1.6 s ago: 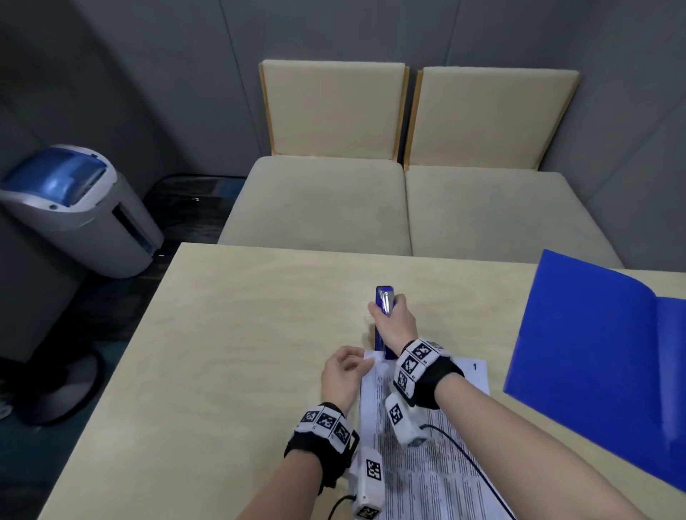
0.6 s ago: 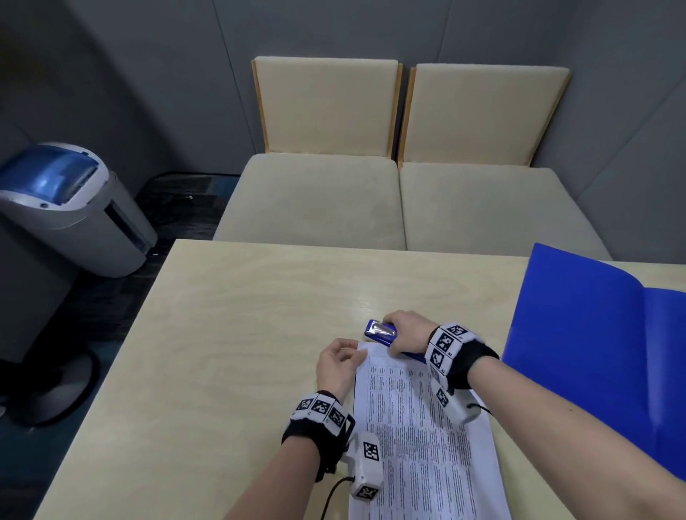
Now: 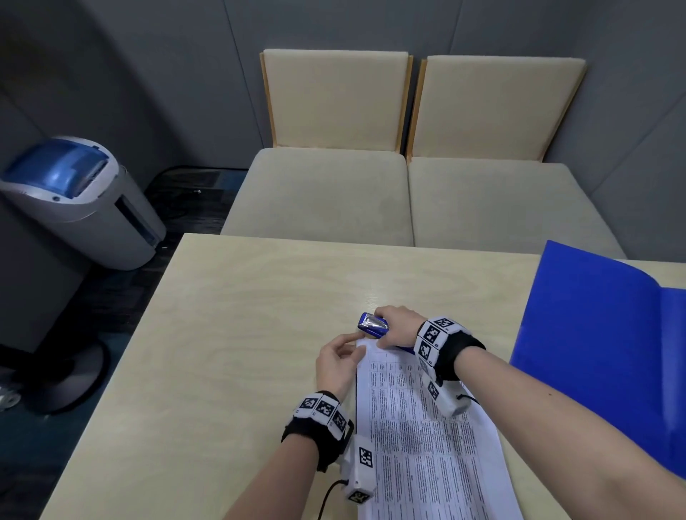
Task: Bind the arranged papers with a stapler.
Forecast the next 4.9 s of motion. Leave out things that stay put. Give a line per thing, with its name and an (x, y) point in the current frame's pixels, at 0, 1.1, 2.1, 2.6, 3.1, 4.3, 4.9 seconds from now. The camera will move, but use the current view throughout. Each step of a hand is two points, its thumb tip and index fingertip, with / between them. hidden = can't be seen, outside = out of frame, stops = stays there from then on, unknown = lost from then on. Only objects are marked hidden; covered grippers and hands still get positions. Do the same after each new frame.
blue stapler: (386, 331) (382, 306) (359, 314) (365, 311) (354, 312) (355, 315) (388, 301)
stack of printed papers: (427, 431) (430, 430) (428, 426) (425, 426) (425, 425) (425, 429) (410, 430)
left hand: (364, 348)/(367, 334) (364, 353)/(361, 352) (362, 350)/(358, 349) (361, 349)/(355, 350) (362, 349)/(355, 351) (377, 364)/(362, 341) (351, 370)/(349, 351)
right hand: (380, 342)/(376, 327) (374, 289)/(386, 293) (337, 310)/(354, 305) (350, 293)/(361, 311) (340, 295)/(348, 315) (343, 308)/(351, 311) (384, 300)/(395, 291)

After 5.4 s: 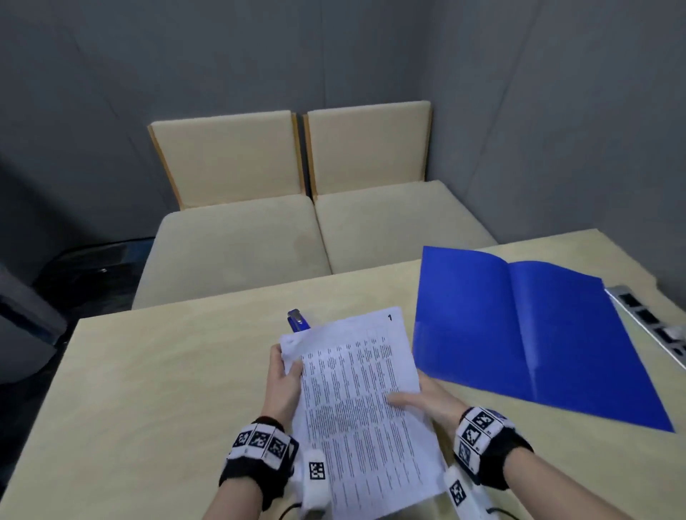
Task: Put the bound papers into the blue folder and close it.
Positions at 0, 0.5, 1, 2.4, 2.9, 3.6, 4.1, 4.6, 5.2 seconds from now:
stack of printed papers: (359, 407) (548, 377) (548, 339) (479, 292) (487, 330) (490, 329) (484, 344) (494, 348) (489, 340)
blue folder: (523, 332) (503, 324) (460, 330) (430, 352) (441, 349) (456, 349) (472, 344) stops
left hand: (300, 360)/(292, 342) (459, 360)/(449, 334) (424, 400)/(412, 389) (484, 390)/(478, 379) (511, 424)/(477, 350) (501, 439)/(468, 362) (498, 435)/(471, 363) (499, 432)/(475, 362) (502, 422)/(469, 354)
right hand: (387, 392)/(390, 371) (596, 387)/(585, 363) (593, 355)/(582, 342) (505, 314)/(497, 311) (526, 343)/(520, 338) (534, 336)/(522, 320) (531, 349)/(521, 340) (548, 343)/(543, 344) (535, 341)/(543, 319)

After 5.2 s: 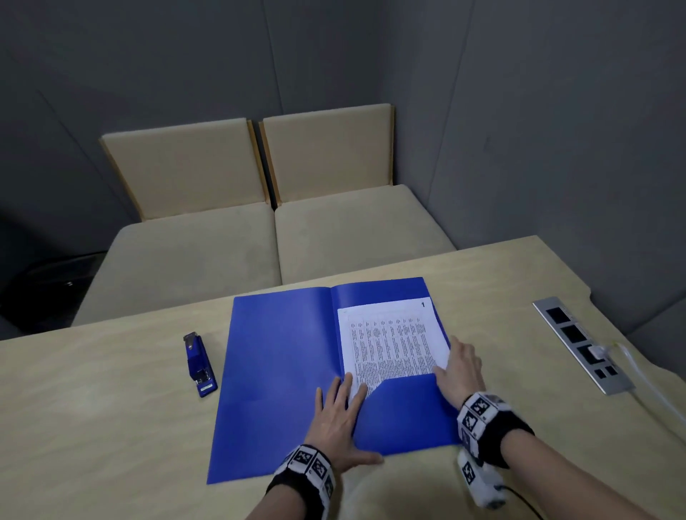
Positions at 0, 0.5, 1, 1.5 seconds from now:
blue folder: (340, 371) (341, 371) (353, 388) (383, 373)
left hand: (384, 458)/(365, 380) (258, 410)/(221, 411) (298, 338)/(303, 343) (390, 449)/(377, 395)
right hand: (437, 364)/(450, 339) (407, 407)/(414, 372) (425, 395)/(439, 363) (443, 378)/(438, 371)

